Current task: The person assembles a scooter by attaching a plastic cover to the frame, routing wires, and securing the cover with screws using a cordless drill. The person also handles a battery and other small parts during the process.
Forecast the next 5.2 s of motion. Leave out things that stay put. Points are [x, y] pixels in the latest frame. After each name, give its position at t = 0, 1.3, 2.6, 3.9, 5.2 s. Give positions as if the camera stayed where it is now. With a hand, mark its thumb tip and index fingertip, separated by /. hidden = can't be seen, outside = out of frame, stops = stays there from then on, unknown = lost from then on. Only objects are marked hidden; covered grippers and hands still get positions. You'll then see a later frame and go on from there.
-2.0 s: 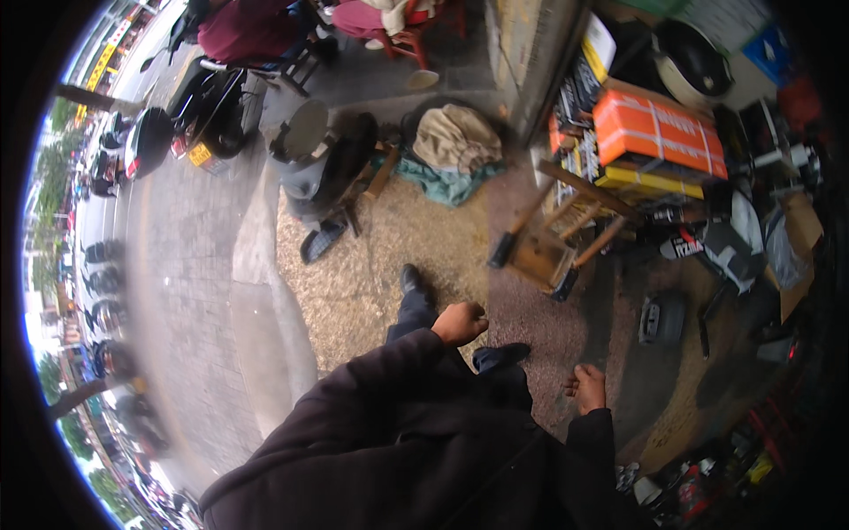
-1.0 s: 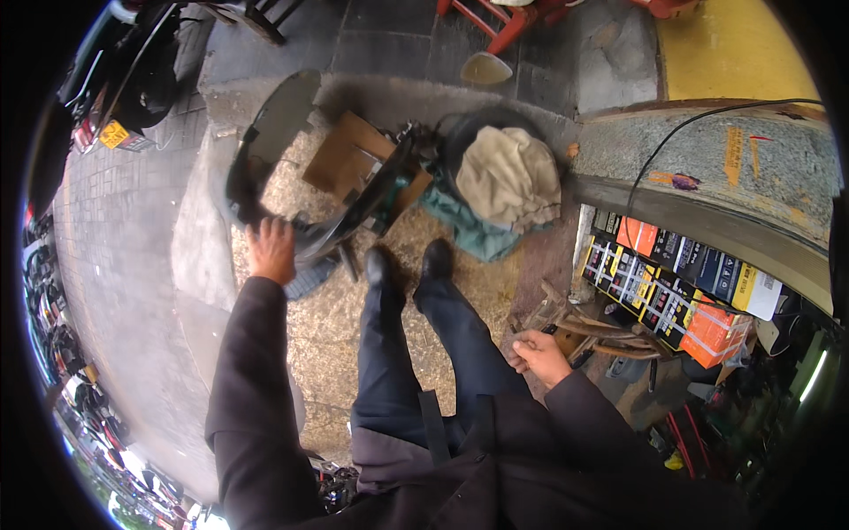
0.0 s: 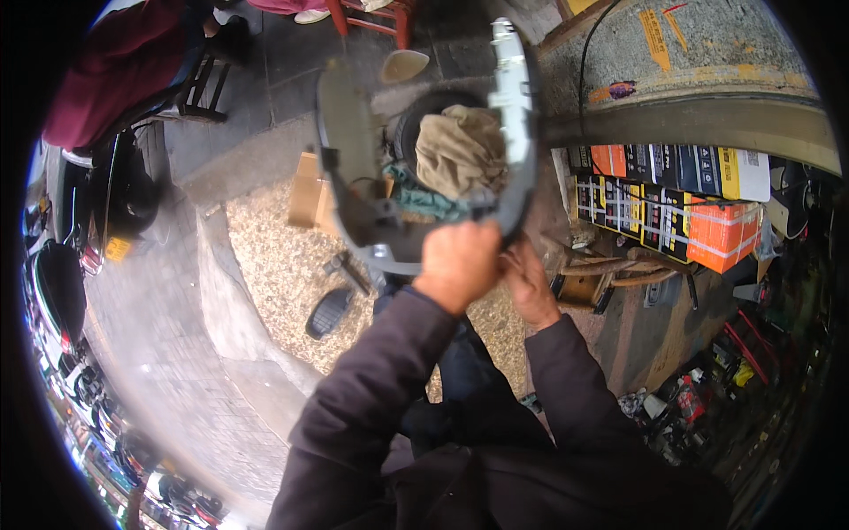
U-shaped black plastic scooter cover: [422, 212] [474, 175] [336, 221] hidden hidden
green cordless impact wrench: hidden [354, 196] [353, 210] [467, 503] [498, 494]
left hand: [492, 261]/[482, 238] [540, 254]/[534, 225] [368, 298]/[365, 293] [474, 476]/[468, 472] [496, 474]/[495, 472]
right hand: [499, 260]/[503, 223] [575, 210]/[561, 212] [371, 203]/[372, 202] [468, 491]/[464, 490] [502, 484]/[494, 481]

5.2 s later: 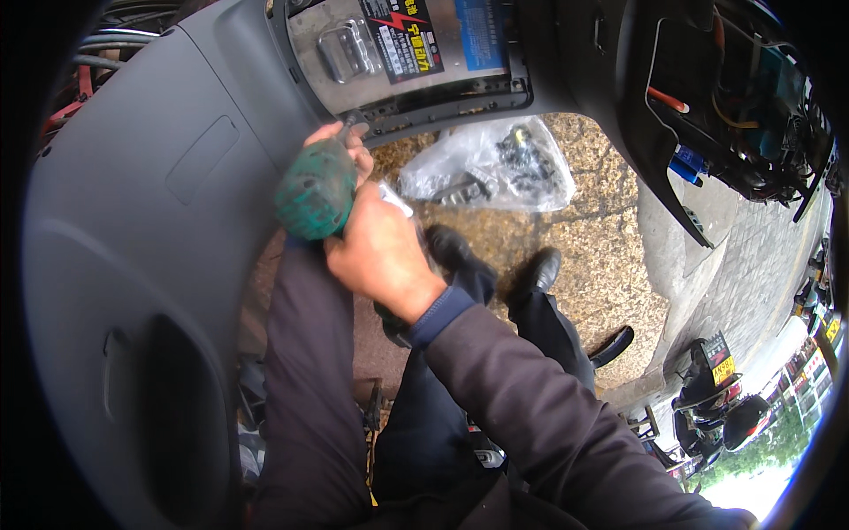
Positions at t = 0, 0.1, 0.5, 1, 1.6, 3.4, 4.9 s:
green cordless impact wrench: [320, 193] [318, 195] [328, 207] [537, 197] [546, 200] outside [577, 322]
left hand: [340, 142]/[341, 125] [340, 142]/[341, 125] [345, 121]/[361, 128] [516, 95]/[528, 111] [519, 93]/[532, 111] outside/[290, 6] [492, 269]/[492, 263]
right hand: [337, 237]/[366, 209] [337, 236]/[365, 211] [363, 245]/[376, 210] [512, 224]/[532, 190] [533, 225]/[551, 185] [276, 97]/[296, 74] [556, 349]/[560, 314]

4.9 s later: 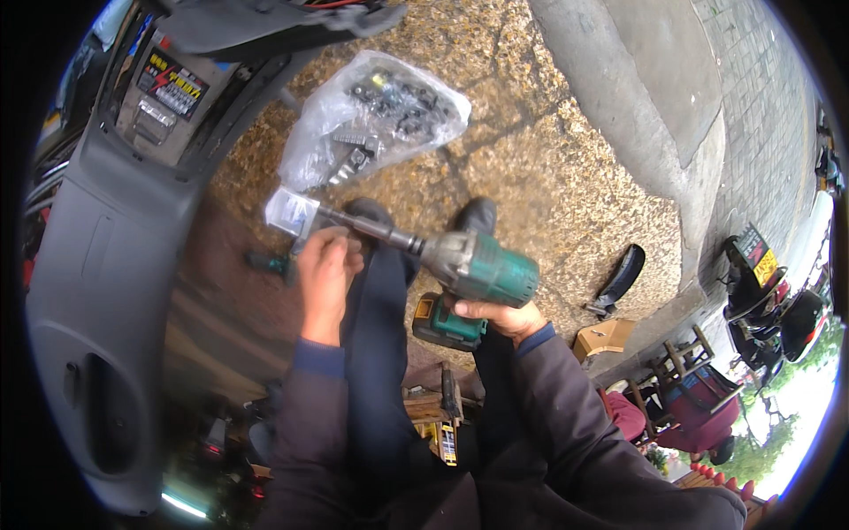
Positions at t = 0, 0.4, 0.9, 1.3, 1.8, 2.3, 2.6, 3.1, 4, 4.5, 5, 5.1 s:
green cordless impact wrench: [478, 269] [517, 278] [544, 310] [586, 296] [623, 212] [619, 194] [623, 186] [604, 171] [547, 196] [482, 311] [407, 327] [407, 333]
small silver bolt: hidden hidden hidden hidden hidden hidden hidden hidden [321, 130] [244, 192] [190, 228] [201, 235]
left hand: [341, 237]/[347, 231] [378, 185]/[378, 183] [374, 155]/[364, 147] [344, 126]/[333, 105] [327, 90]/[322, 70] [347, 100]/[345, 88] [346, 93]/[343, 90] [330, 104]/[329, 105] [308, 141]/[321, 117] [235, 202]/[247, 170] [184, 239]/[197, 210] [192, 242]/[207, 217]
right hand: [455, 313]/[454, 264] [490, 310]/[492, 279] [508, 336]/[517, 297] [558, 319]/[563, 274] [596, 234]/[602, 174] [587, 211]/[597, 157] [587, 207]/[594, 155] [567, 198]/[578, 142] [510, 234]/[517, 189] [443, 362]/[438, 324] [373, 391]/[367, 335] [372, 396]/[368, 344]

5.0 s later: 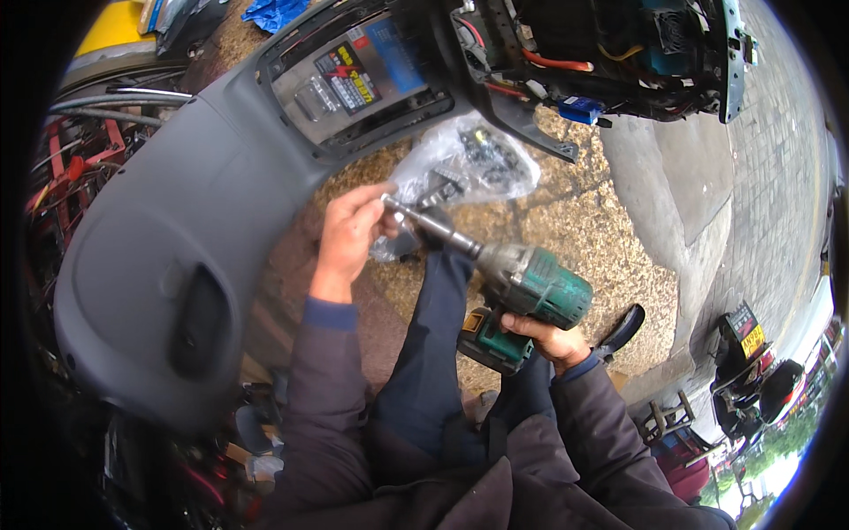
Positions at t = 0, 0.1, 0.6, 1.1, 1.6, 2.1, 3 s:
green cordless impact wrench: [533, 288] [532, 292] [513, 318] [548, 301] [538, 292] [483, 252] [460, 207]
small silver bolt: [386, 199] [390, 206] [400, 222] hidden hidden hidden hidden
left hand: [380, 204]/[395, 189] [383, 208]/[397, 196] [396, 218]/[407, 213] [422, 197]/[430, 202] [440, 167]/[442, 163] [410, 130]/[410, 126] [361, 82]/[371, 76]
right hand: [505, 324]/[504, 293] [502, 328]/[503, 299] [493, 350]/[494, 323] [530, 337]/[530, 305] [538, 317]/[540, 284] [470, 280]/[481, 244] [454, 240]/[458, 196]

